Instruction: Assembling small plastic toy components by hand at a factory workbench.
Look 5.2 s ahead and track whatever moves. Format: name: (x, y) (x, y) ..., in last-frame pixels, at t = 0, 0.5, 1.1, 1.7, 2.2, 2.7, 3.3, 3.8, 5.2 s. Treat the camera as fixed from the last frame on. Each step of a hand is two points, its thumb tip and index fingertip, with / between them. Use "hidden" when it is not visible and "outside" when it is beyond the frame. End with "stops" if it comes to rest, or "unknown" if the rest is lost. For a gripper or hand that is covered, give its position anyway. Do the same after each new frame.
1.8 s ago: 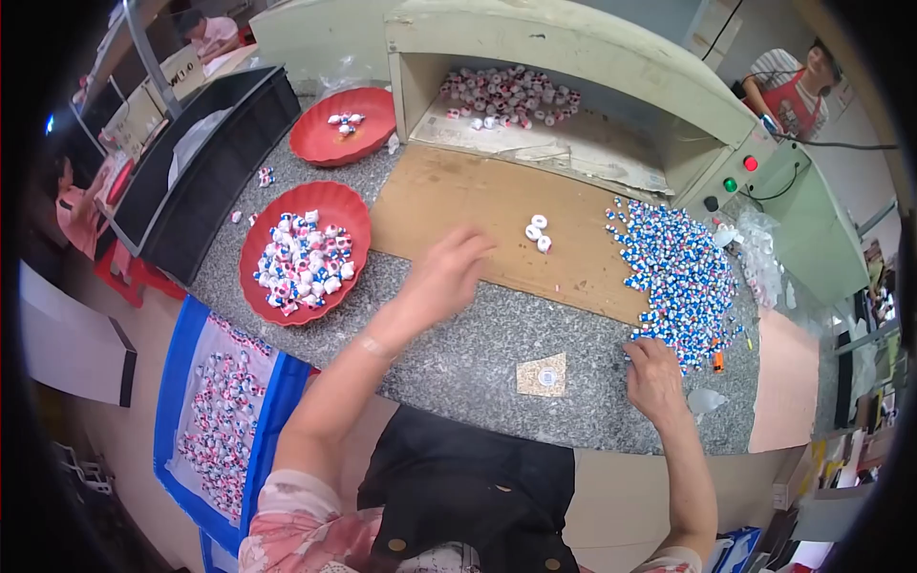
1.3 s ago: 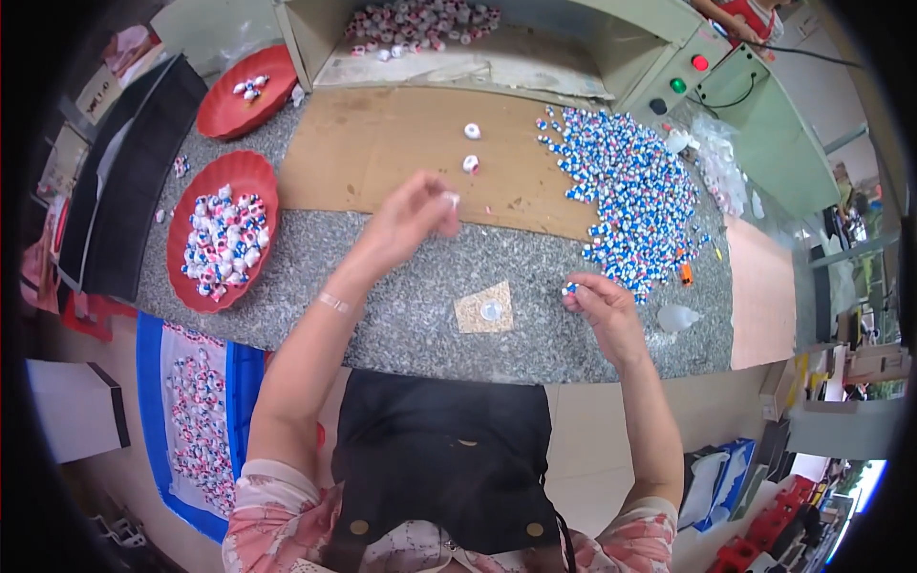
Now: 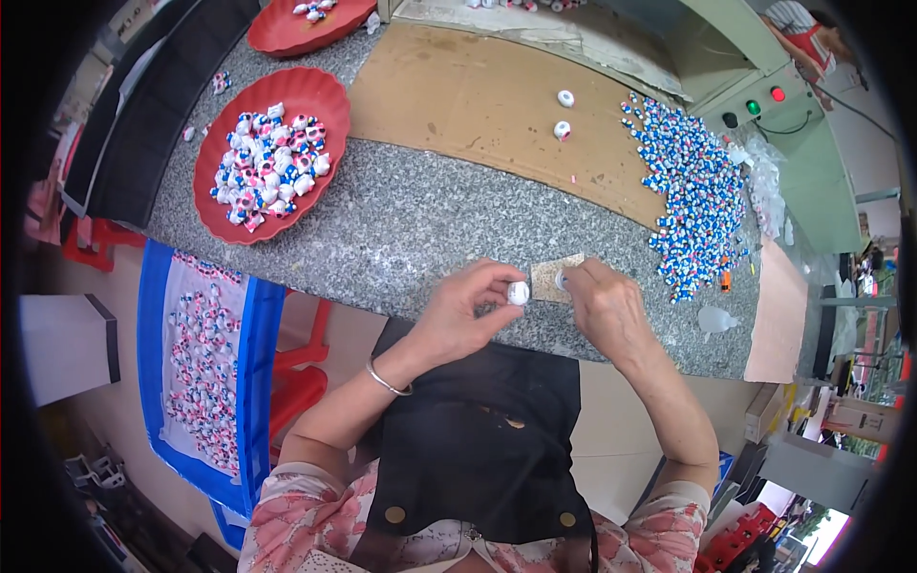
white and pink toy head: (517, 292) (552, 304) (542, 325) hidden hidden hidden hidden hidden hidden
white and pink toy head: (562, 129) (562, 129) (562, 129) (562, 129) (560, 122) (502, 287) (501, 282) (529, 280) (437, 217)
small blue toy body: (565, 279) (565, 299) (551, 324) hidden hidden hidden hidden hidden hidden
small blue toy body: hidden hidden hidden hidden (615, 288) (612, 296) (567, 277) (565, 278) (445, 214)
left hand: (516, 310)/(523, 280) (542, 317)/(555, 290) (541, 328)/(558, 325) (262, 165)/(260, 127) (562, 134)/(557, 116) (487, 297)/(508, 265) (498, 303)/(508, 268) (526, 292)/(535, 266) (431, 222)/(444, 198)
right hand: (576, 283)/(570, 279) (568, 306)/(563, 301) (554, 331)/(551, 319) (657, 278)/(653, 265) (617, 295)/(619, 286) (616, 303)/(613, 294) (578, 282)/(575, 277) (574, 285)/(573, 279) (631, 264)/(632, 250)

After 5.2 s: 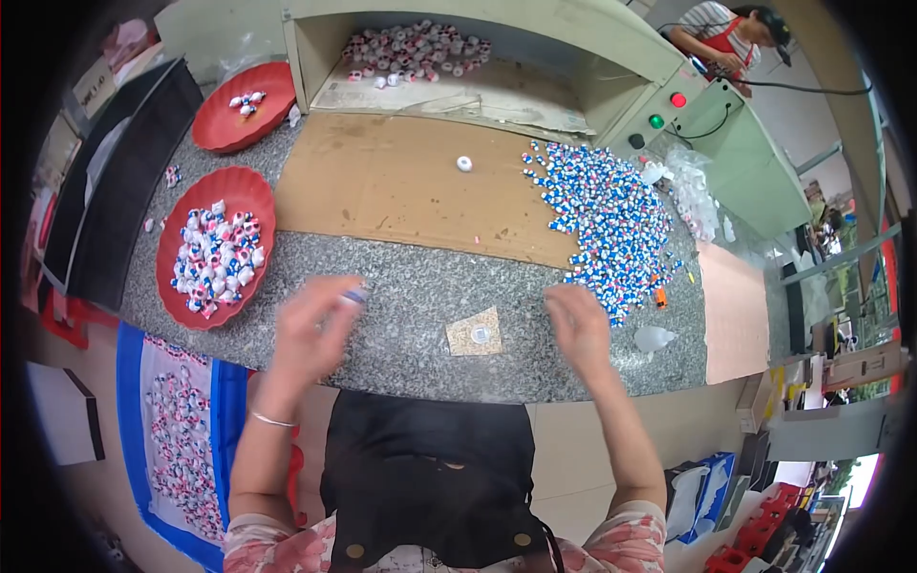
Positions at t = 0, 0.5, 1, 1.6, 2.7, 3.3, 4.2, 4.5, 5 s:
white and pink toy head: (464, 163) (464, 163) (464, 192) (412, 350) (467, 370) (423, 343) hidden hidden hidden
small blue toy body: hidden hidden (550, 338) (487, 333) (485, 368) (445, 340) hidden hidden hidden
bunch of white and pink toy heads: (418, 54) (418, 54) (418, 54) (418, 54) (418, 54) (418, 54) (418, 54) (418, 54) (416, 77)
left hand: (348, 304)/(355, 281) (345, 216)/(345, 190) (469, 207)/(475, 195) (414, 357)/(423, 332) (465, 378)/(480, 358) (425, 343)/(447, 333) (325, 138)/(328, 118) (364, 71)/(353, 61) (411, 45)/(408, 51)
right hand: (548, 307)/(546, 295) (565, 291)/(560, 282) (552, 344)/(550, 333) (493, 335)/(490, 329) (490, 373)/(487, 363) (449, 350)/(439, 331) (501, 99)/(504, 94) (506, 88)/(509, 76) (442, 45)/(445, 49)

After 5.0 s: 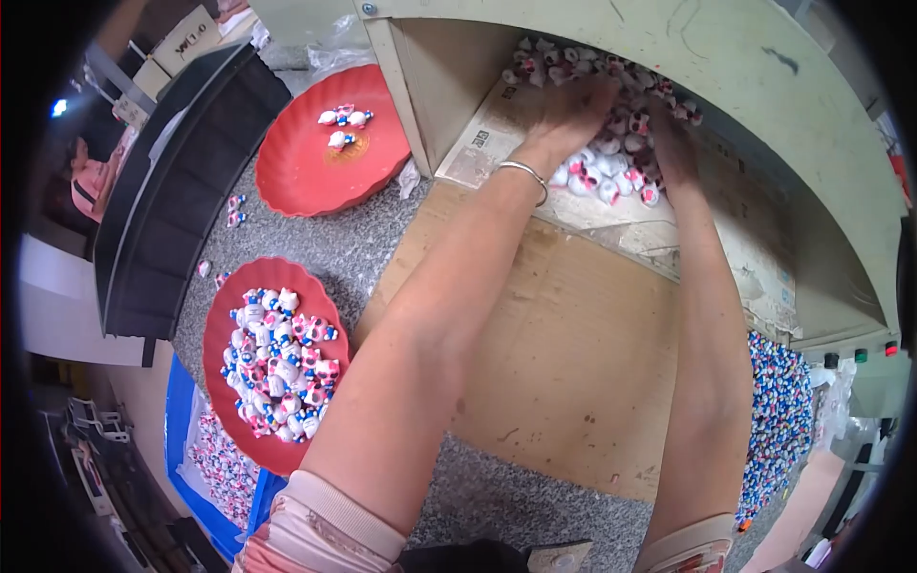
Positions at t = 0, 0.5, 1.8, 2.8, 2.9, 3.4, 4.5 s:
bunch of white and pink toy heads: (613, 150) (593, 307) (553, 434) stops
small blue toy body: hidden hidden hidden hidden hidden (619, 551) (567, 545)
left hand: (610, 87)/(600, 89) (634, 220)/(618, 209) (457, 400)/(460, 367) (497, 553)/(504, 540) (495, 554)/(501, 541) (496, 568)/(522, 546) (504, 559)/(515, 550)
right hand: (653, 100)/(649, 100) (642, 202)/(630, 199) (692, 507)/(701, 488) (614, 551)/(616, 543) (611, 551)/(614, 544) (622, 557)/(624, 548) (579, 550)/(576, 549)

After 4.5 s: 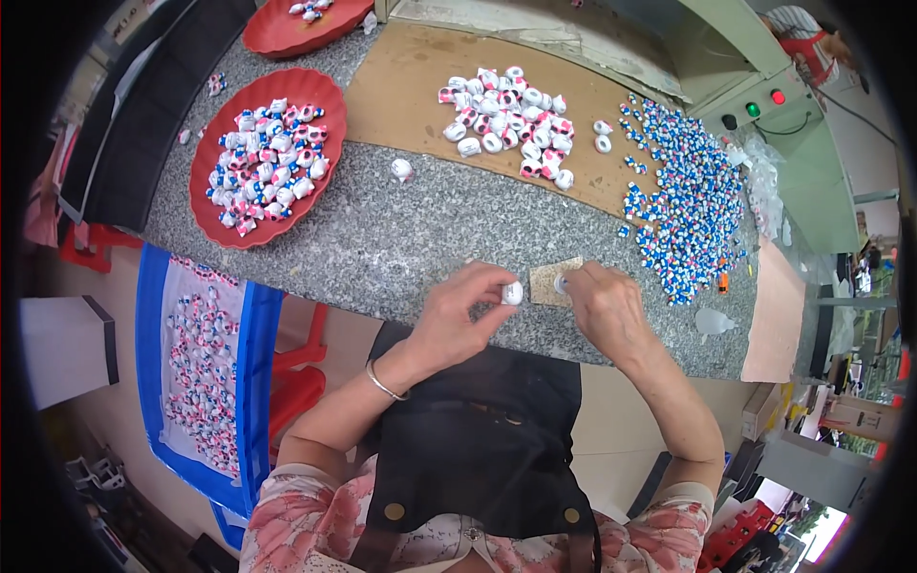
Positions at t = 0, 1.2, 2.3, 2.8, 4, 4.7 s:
white and pink toy head: (512, 294) (408, 244) hidden hidden hidden hidden
small blue toy body: (563, 284) (424, 241) hidden hidden hidden hidden
white and pink toy head: (401, 169) (401, 169) (541, 271) (507, 279) (509, 280) (546, 311)
small blue toy body: hidden hidden hidden (614, 300) (562, 280) (560, 307)
left hand: (509, 308)/(516, 282) (410, 259)/(416, 238) (542, 295)/(548, 265) (503, 295)/(516, 262) (510, 301)/(515, 267) (535, 322)/(551, 296)
right hand: (577, 288)/(574, 285) (600, 256)/(597, 242) (642, 289)/(637, 282) (618, 305)/(616, 292) (572, 287)/(570, 282) (564, 311)/(558, 303)

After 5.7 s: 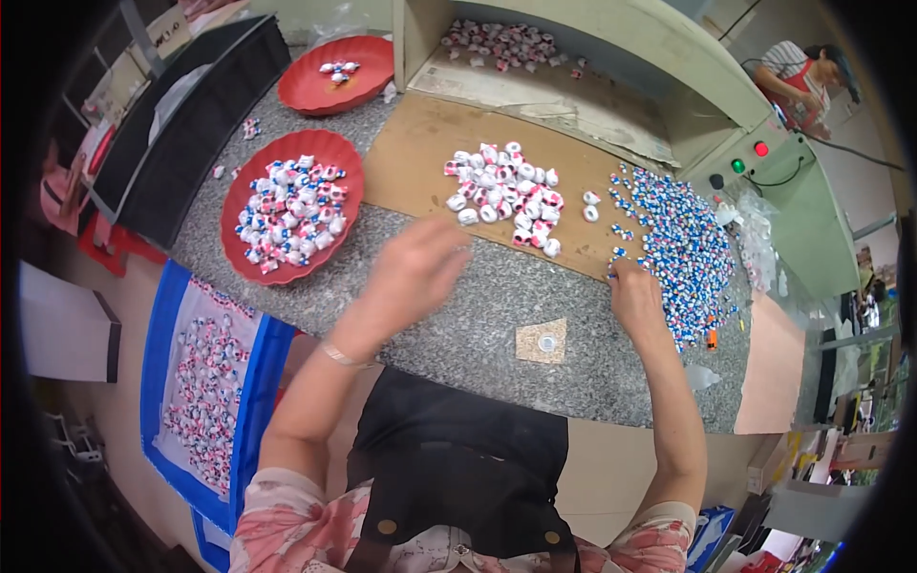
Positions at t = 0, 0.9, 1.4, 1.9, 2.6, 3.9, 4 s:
white and pink toy head: hidden (482, 350) (511, 345) (530, 371) hidden hidden hidden
small blue toy body: (612, 272) (554, 342) (550, 339) (544, 370) hidden hidden hidden
white and pink toy head: (552, 248) (552, 248) (552, 248) (552, 248) (552, 248) (487, 330) (496, 329)
small blue toy body: hidden hidden hidden hidden (611, 266) (578, 353) hidden
left hand: (462, 253)/(463, 231) (475, 361)/(490, 338) (506, 359)/(515, 334) (525, 378)/(547, 360) (337, 215)/(333, 187) (479, 336)/(493, 314) (486, 337)/(500, 314)
right hand: (615, 279)/(617, 275) (562, 345)/(560, 338) (557, 344)/(557, 336) (547, 374)/(544, 366) (617, 281)/(614, 270) (582, 362)/(582, 342) (581, 363)/(579, 345)

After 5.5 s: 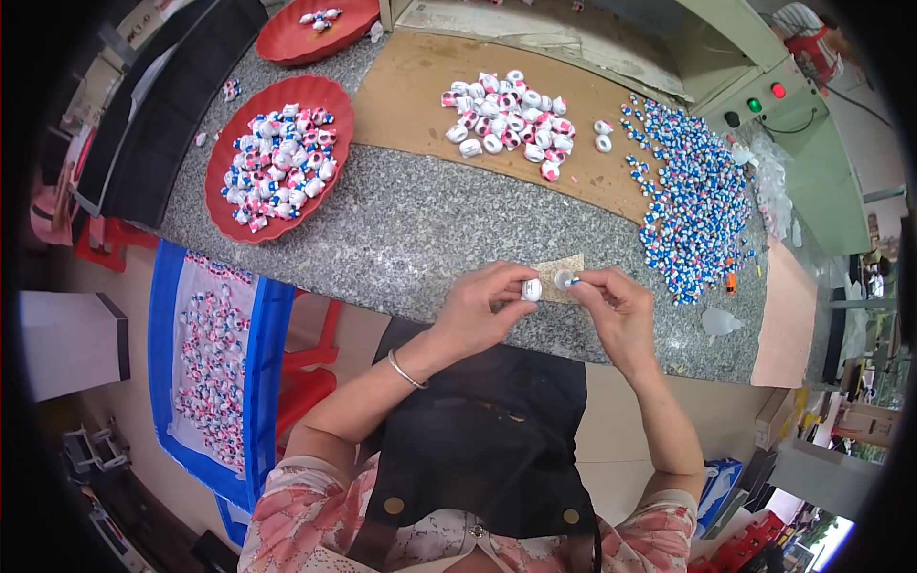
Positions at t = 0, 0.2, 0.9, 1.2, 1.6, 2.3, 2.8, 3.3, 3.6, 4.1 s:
white and pink toy head: (532, 289) (546, 305) (418, 215) hidden hidden hidden hidden hidden hidden hidden
small blue toy body: (573, 282) (561, 301) (438, 211) hidden hidden hidden hidden hidden hidden hidden
white and pink toy head: hidden hidden hidden hidden hidden (498, 279) (511, 294) (549, 303) (549, 313) (313, 164)
small blue toy body: hidden hidden hidden hidden (610, 252) (574, 285) (564, 281) (564, 299) (561, 315) (323, 152)
left hand: (532, 306)/(539, 279) (538, 316)/(549, 287) (413, 227)/(422, 208) (377, 157)/(372, 119) (552, 180)/(552, 167) (495, 294)/(503, 262) (510, 310)/(517, 283) (540, 313)/(552, 288) (546, 312)/(560, 315) (326, 174)/(323, 147)
right hand: (575, 290)/(573, 280) (567, 306)/(561, 299) (584, 243)/(578, 229) (634, 178)/(636, 169) (615, 259)/(613, 249) (581, 290)/(581, 282) (575, 282)/(572, 279) (567, 307)/(563, 299) (558, 323)/(558, 313) (636, 199)/(638, 194)

